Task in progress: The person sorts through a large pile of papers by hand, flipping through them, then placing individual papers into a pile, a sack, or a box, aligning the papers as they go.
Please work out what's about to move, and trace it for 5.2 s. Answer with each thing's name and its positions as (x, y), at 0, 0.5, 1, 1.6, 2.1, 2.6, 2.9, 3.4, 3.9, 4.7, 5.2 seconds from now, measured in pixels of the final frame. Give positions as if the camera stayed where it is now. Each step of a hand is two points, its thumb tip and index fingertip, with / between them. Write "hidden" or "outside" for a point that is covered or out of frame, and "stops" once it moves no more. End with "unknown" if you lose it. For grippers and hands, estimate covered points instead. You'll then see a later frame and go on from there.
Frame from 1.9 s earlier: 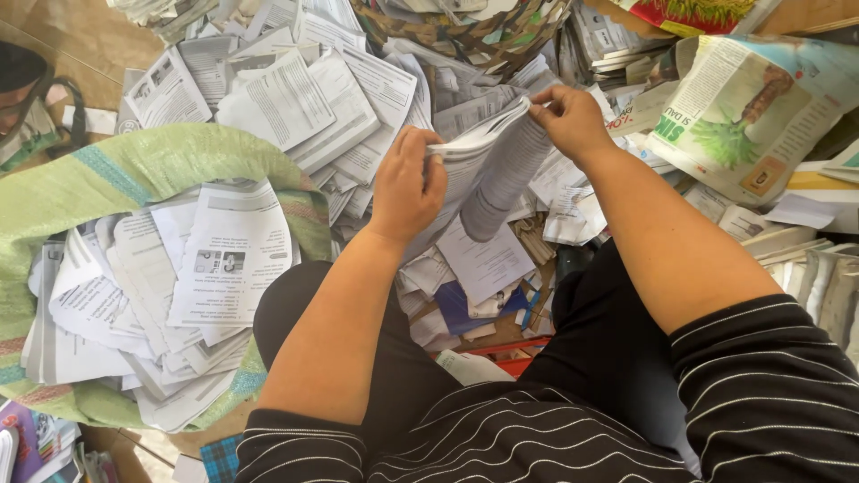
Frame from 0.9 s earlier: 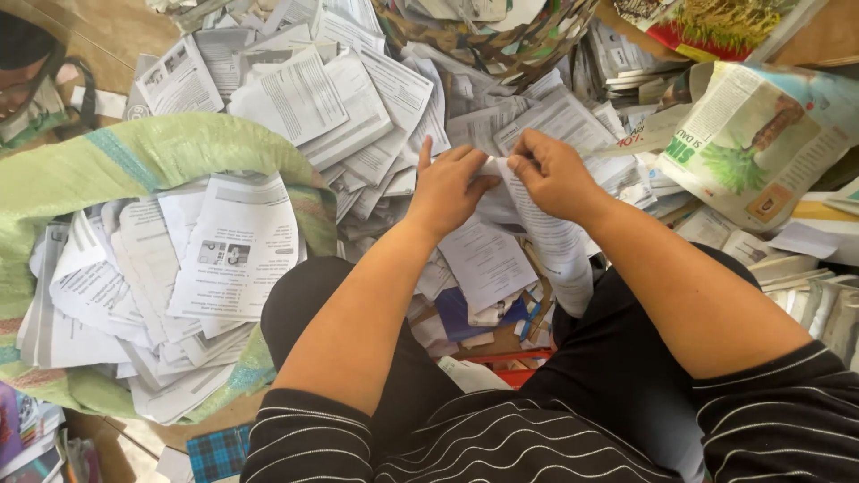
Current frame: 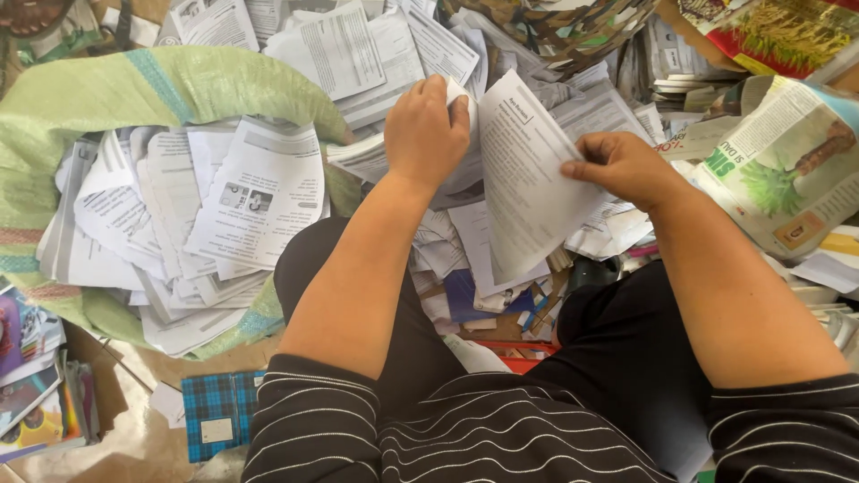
thick booklet of printed pages: (429, 154) (441, 156) (427, 154) (454, 226) (468, 147) (491, 153) (486, 143) (511, 187) (535, 124) (523, 147) (526, 143)
white printed sheet: (530, 177) (579, 163) (637, 127) (492, 68) (341, 72) stops
left hand: (462, 100)/(443, 101) (437, 109)/(419, 96) (370, 97)/(345, 77) (479, 175)/(468, 166) (463, 135)/(447, 130) (467, 111)/(451, 113) (458, 107)/(443, 110) (545, 199)/(518, 169) (533, 156)/(535, 119) (526, 135)/(525, 125) (531, 140)/(532, 128)
right hand: (565, 170)/(564, 169) (641, 123)/(639, 126) (727, 115)/(730, 120) (553, 67)/(558, 68) (478, 63)/(492, 31) (508, 214)/(528, 163) (527, 200)/(534, 168) (537, 164)/(536, 164) (551, 159)/(544, 125) (534, 164)/(549, 116) (535, 165)/(548, 119)

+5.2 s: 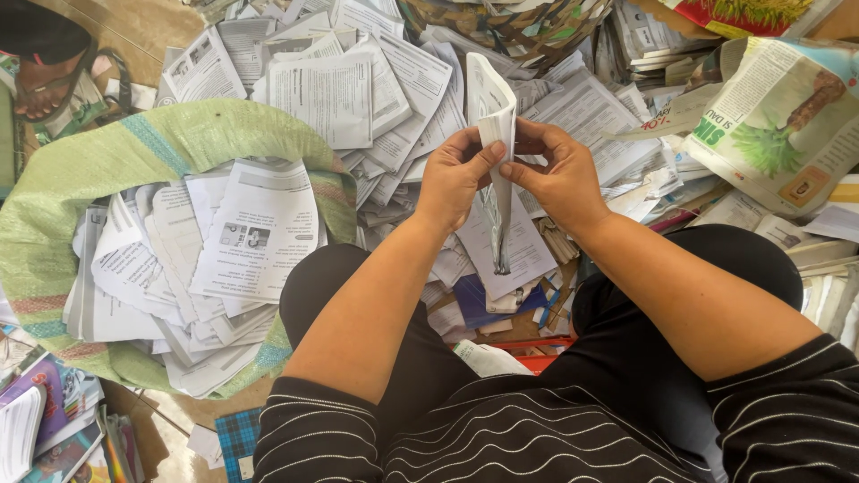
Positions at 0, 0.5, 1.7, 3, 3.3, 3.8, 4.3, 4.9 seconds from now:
thick booklet of printed pages: (494, 150) (498, 152) (496, 163) (494, 194) (507, 180) (535, 178) (508, 177) (503, 185)
white printed sheet: hidden hidden hidden hidden hidden hidden (550, 187) (591, 220)
left hand: (498, 147)/(499, 135) (499, 147)/(498, 135) (496, 152)/(497, 142) (499, 157)/(498, 145) (509, 154)/(506, 139) (475, 150)/(460, 132) (472, 172)/(462, 151) (448, 161)/(442, 141)
right hand: (504, 170)/(511, 124) (505, 171)/(513, 129) (504, 177)/(511, 138) (501, 192)/(501, 155) (530, 161)/(525, 134) (584, 121)/(627, 64) (587, 146)/(599, 97) (598, 164)/(597, 152)

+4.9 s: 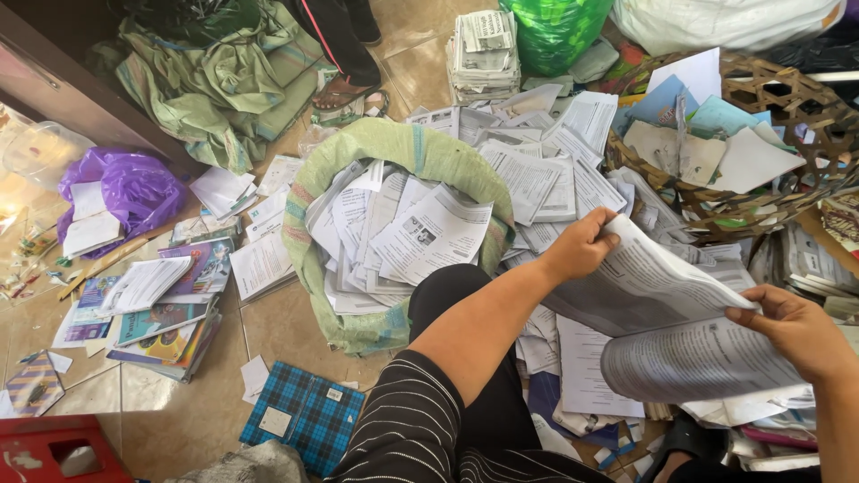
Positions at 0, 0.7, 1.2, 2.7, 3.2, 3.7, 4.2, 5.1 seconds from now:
thick booklet of printed pages: (642, 284) (630, 364) (612, 314) (590, 311) (585, 305) (575, 299) (565, 294) (579, 294)
white printed sheet: (698, 360) (701, 419) (691, 397) (663, 381) (653, 373) (652, 370) (643, 349) (679, 328)
left hand: (619, 239)/(622, 224) (651, 369)/(657, 325) (653, 331)/(646, 308) (638, 321)/(627, 304) (635, 321)/(625, 305) (630, 300)/(619, 287) (613, 274)/(598, 264) (621, 260)/(601, 252)
right hand: (729, 316)/(731, 308) (657, 351)/(658, 338) (657, 327)/(660, 319) (648, 308)/(655, 312) (653, 310)/(658, 315) (664, 319)/(672, 303) (654, 328)/(649, 308) (745, 312)/(745, 304)

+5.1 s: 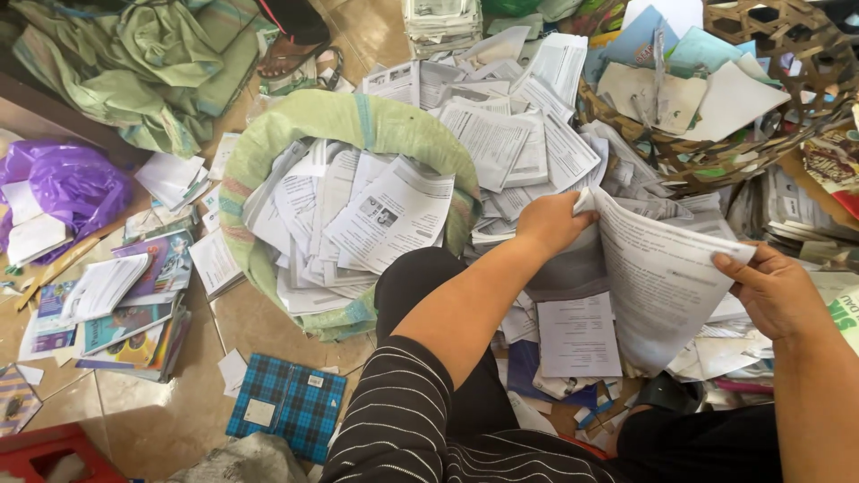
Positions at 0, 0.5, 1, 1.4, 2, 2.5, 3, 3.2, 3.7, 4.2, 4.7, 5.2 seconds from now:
thick booklet of printed pages: (557, 255) (561, 249) (573, 248) (579, 255) (623, 244) (647, 242) (592, 260) (572, 289) (581, 277) (561, 277) (553, 276) (609, 246)
white printed sheet: (660, 279) (667, 275) (697, 277) (698, 294) (754, 275) outside outside (752, 225) (527, 175) (568, 136) (521, 122) (468, 129)
left hand: (598, 215)/(577, 208) (603, 213)/(580, 208) (613, 218)/(597, 204) (621, 235)/(604, 218) (629, 223)/(613, 211) (605, 202)/(601, 192) (612, 248)/(600, 233) (615, 277)/(607, 261) (632, 277)/(625, 267) (632, 272)/(624, 267) (630, 257)/(621, 253) (612, 221)/(604, 228)
right hand: (726, 257)/(726, 248) (729, 249)/(719, 243) (776, 235)/(776, 234) (791, 241)/(793, 239) outside outside outside (755, 183)/(763, 185) (561, 126)/(562, 117) (592, 94)/(589, 88) (577, 110)/(587, 98) (613, 274)/(637, 238)

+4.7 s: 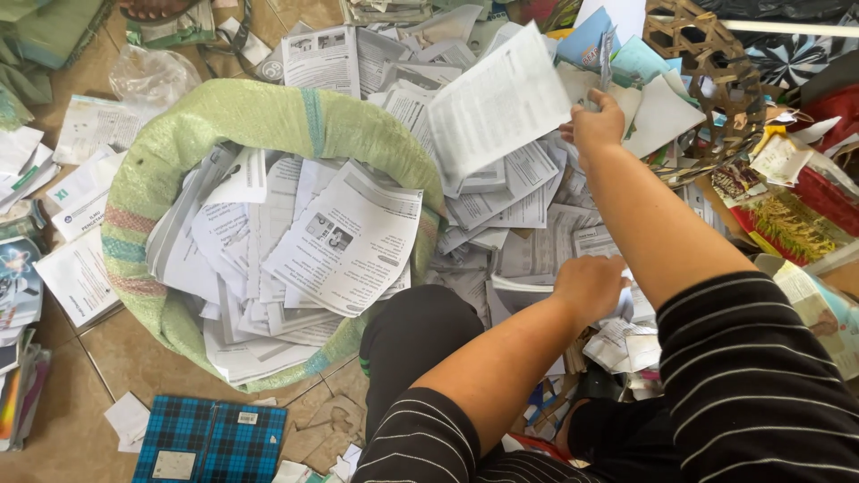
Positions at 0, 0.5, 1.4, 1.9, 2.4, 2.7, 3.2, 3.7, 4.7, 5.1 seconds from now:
thick booklet of printed pages: (544, 295) (609, 271) (609, 281) (632, 274) (642, 270) (645, 270) (647, 272) (646, 273) (619, 281) (607, 295)
white printed sheet: (499, 105) (433, 103) stops
left hand: (628, 281)/(615, 275) (616, 247)/(602, 249) (634, 287)/(611, 280) (631, 280)/(623, 268) (651, 282)/(627, 256) (654, 282)/(628, 257) (653, 282)/(628, 258) (654, 283)/(626, 258) (606, 294)/(600, 268) (603, 304)/(596, 285)
right hand: (575, 107)/(584, 92) (612, 301)/(638, 263) (615, 304)/(609, 286) (639, 306)/(634, 273) (651, 303)/(641, 271) (657, 304)/(646, 271) (661, 306)/(647, 273) (660, 304)/(645, 275) (637, 308)/(627, 283) (623, 295)/(615, 290)

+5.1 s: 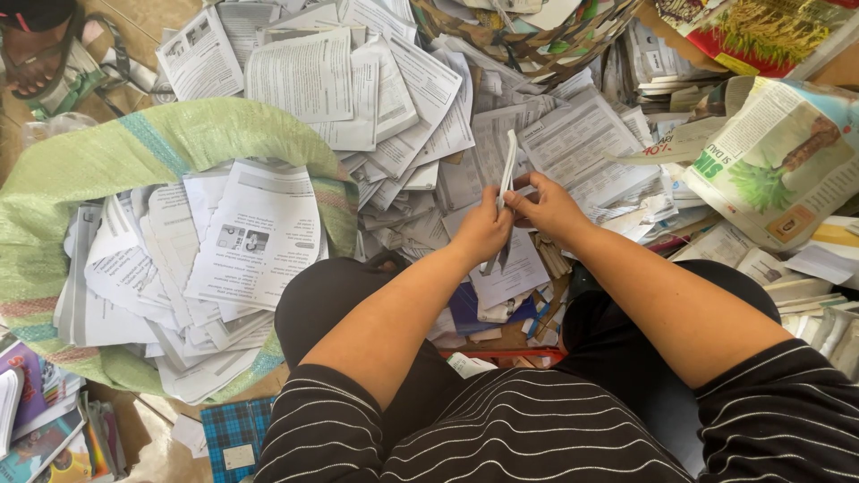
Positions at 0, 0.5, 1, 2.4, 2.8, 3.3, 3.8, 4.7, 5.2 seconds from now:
thick booklet of printed pages: (505, 199) (504, 198) (503, 199) (497, 235) (505, 239) (493, 265) (499, 252) (533, 232) (528, 238)
left hand: (507, 208)/(498, 191) (512, 208)/(499, 191) (507, 202)/(502, 194) (504, 240)/(480, 214) (488, 214)/(479, 205) (490, 236)/(503, 227) (488, 224)/(488, 221) (517, 233)/(491, 209) (512, 232)/(482, 212)
right hand: (508, 195)/(510, 190) (511, 196)/(508, 191) (511, 195)/(508, 189) (518, 209)/(521, 206) (532, 218)/(523, 215) (515, 237)/(525, 207) (531, 234)/(514, 207) (517, 193)/(519, 195) (519, 185)/(521, 192)

